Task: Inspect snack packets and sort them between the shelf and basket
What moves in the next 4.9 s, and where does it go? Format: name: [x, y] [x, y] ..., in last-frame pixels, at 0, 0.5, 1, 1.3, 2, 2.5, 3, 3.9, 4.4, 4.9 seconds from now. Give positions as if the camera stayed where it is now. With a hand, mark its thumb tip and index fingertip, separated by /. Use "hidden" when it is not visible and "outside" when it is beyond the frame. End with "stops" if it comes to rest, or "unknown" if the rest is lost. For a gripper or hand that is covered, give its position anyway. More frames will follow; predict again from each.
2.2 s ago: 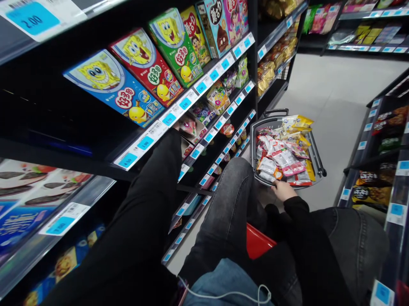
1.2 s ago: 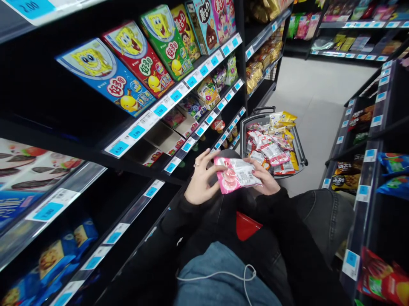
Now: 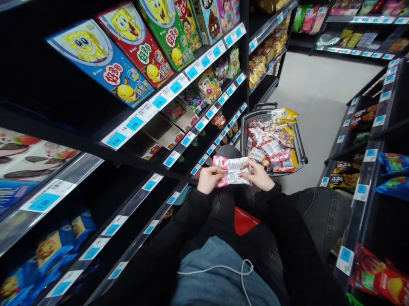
pink and white candy packet: [232, 171] [224, 166] [219, 172] [216, 174] [222, 178] [218, 177] [217, 179] [216, 182] stops
left hand: [225, 174]/[227, 171] [219, 171]/[219, 169] [213, 175]/[212, 173] [211, 178]/[208, 175] [221, 178]/[219, 176] [217, 178]/[212, 176] [211, 180]/[210, 180] [203, 189]/[206, 188] [208, 186]/[207, 181] [201, 184]/[204, 180]
right hand: [241, 174]/[242, 170] [240, 169]/[242, 162] [233, 172]/[234, 170] [232, 173]/[231, 173] [225, 179]/[225, 179] [226, 180]/[227, 180] [223, 179]/[229, 179] [225, 183]/[229, 178] [222, 183]/[227, 179] [228, 182]/[232, 180]

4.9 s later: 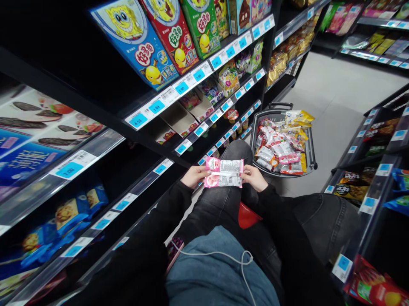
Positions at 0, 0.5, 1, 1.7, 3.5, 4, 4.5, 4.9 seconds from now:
pink and white candy packet: [224, 173] [223, 172] [224, 172] [224, 172] [283, 162] hidden hidden hidden
left hand: [213, 174]/[214, 170] [212, 174]/[213, 168] [219, 175]/[216, 158] [221, 169]/[215, 169] [200, 105]/[197, 101] unknown
right hand: [238, 175]/[242, 174] [241, 175]/[239, 171] [239, 176]/[240, 161] [239, 171]/[243, 169] [280, 164]/[282, 166] [268, 157]/[267, 156] [263, 162]/[262, 162] [257, 154]/[246, 159]

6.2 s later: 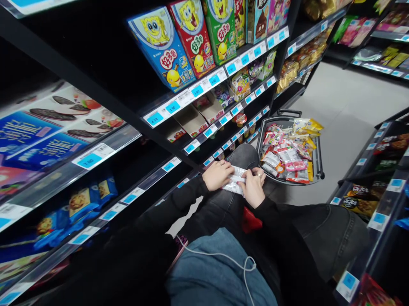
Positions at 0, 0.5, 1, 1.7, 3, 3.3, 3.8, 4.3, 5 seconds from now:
pink and white candy packet: [235, 179] [233, 183] [230, 181] [230, 180] [234, 175] [234, 175] [234, 174] [229, 173] [234, 173]
left hand: [232, 181]/[233, 175] [232, 180]/[231, 177] [224, 177]/[224, 177] [219, 184]/[225, 185] [222, 174]/[220, 161] [222, 176]/[220, 170] [224, 177]/[217, 166] [220, 175]/[217, 174] [225, 175]/[219, 156]
right hand: [240, 181]/[243, 177] [241, 183]/[243, 183] [241, 182]/[239, 184] [236, 196]/[234, 190] [248, 180]/[247, 178] [249, 179]/[249, 178] [248, 180]/[251, 179] [250, 177]/[245, 175] [249, 175]/[254, 173]

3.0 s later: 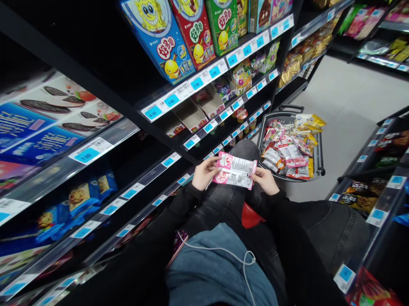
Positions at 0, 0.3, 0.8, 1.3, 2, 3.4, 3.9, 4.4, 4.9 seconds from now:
left hand: [222, 170]/[220, 157] [222, 172]/[221, 166] [225, 173]/[217, 162] [221, 171]/[217, 170] [225, 171]/[220, 152] [226, 172]/[222, 157] [229, 168]/[228, 168] [229, 168]/[224, 160] [227, 162]/[229, 163]
right hand: [249, 176]/[247, 174] [249, 175]/[249, 175] [249, 177]/[252, 176] [251, 173]/[246, 172] [250, 171]/[254, 169] [244, 175]/[248, 162] [248, 167]/[249, 170] [247, 169]/[250, 167] [252, 168]/[257, 171]

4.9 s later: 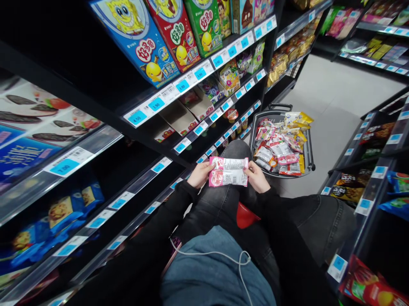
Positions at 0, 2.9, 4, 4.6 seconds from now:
pink and white candy packet: hidden [200, 105] [273, 167] [269, 170]
left hand: [217, 165]/[220, 166] [193, 95]/[195, 93] [267, 174]/[271, 156] [263, 169]/[262, 167]
right hand: [243, 169]/[249, 171] [259, 171]/[259, 173] [284, 176]/[291, 164] [279, 178]/[283, 178]

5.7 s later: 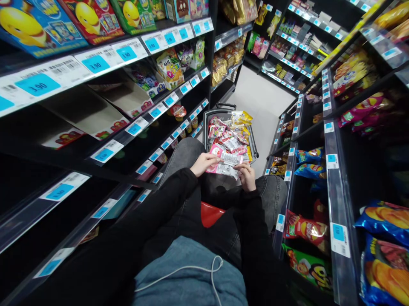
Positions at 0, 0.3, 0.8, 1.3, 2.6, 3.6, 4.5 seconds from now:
pink and white candy packet: [225, 161] [225, 158] [226, 159] [226, 162] [227, 160] [226, 172] [232, 168]
left hand: [220, 161]/[222, 163] [221, 162]/[217, 147] [220, 159]/[223, 157] [223, 164]/[223, 159] [223, 163]/[222, 160] unknown
right hand: [239, 167]/[236, 170] [234, 165]/[242, 160] [237, 165]/[236, 160] [233, 168]/[235, 163] [239, 164]/[237, 160] [238, 163]/[238, 161] [249, 163]/[245, 161]

